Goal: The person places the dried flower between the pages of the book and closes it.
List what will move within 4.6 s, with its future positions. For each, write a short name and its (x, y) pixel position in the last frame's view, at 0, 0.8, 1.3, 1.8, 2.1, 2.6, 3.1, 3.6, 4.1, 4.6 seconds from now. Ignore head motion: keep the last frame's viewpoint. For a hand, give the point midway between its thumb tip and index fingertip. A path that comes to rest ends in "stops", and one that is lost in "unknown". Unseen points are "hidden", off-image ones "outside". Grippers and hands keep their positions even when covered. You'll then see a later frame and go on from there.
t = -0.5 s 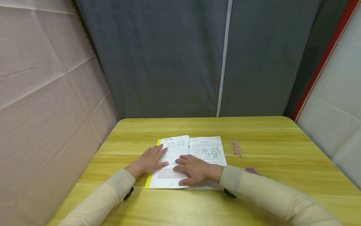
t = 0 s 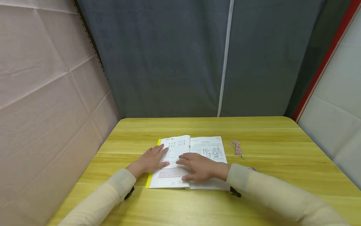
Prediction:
purple pressed flower: (253, 169) (253, 169) (253, 169) (253, 169) (253, 169) (253, 169) (253, 169) (253, 169) (257, 175) (255, 172)
right hand: (178, 172) (215, 153) (239, 159) (251, 166) (249, 168) (248, 169) (248, 171) (250, 169) (250, 171) (252, 167)

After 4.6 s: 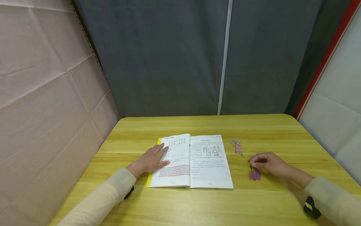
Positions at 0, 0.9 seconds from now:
purple pressed flower: (255, 174) (235, 152)
right hand: (252, 166) (233, 147)

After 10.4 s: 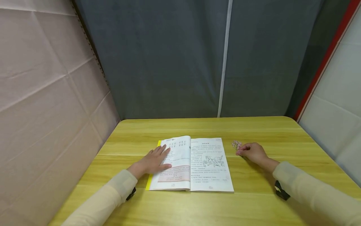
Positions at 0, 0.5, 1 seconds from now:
pink dried blossom sprig: (238, 148) (237, 144) (221, 143)
right hand: (240, 154) (238, 148) (222, 145)

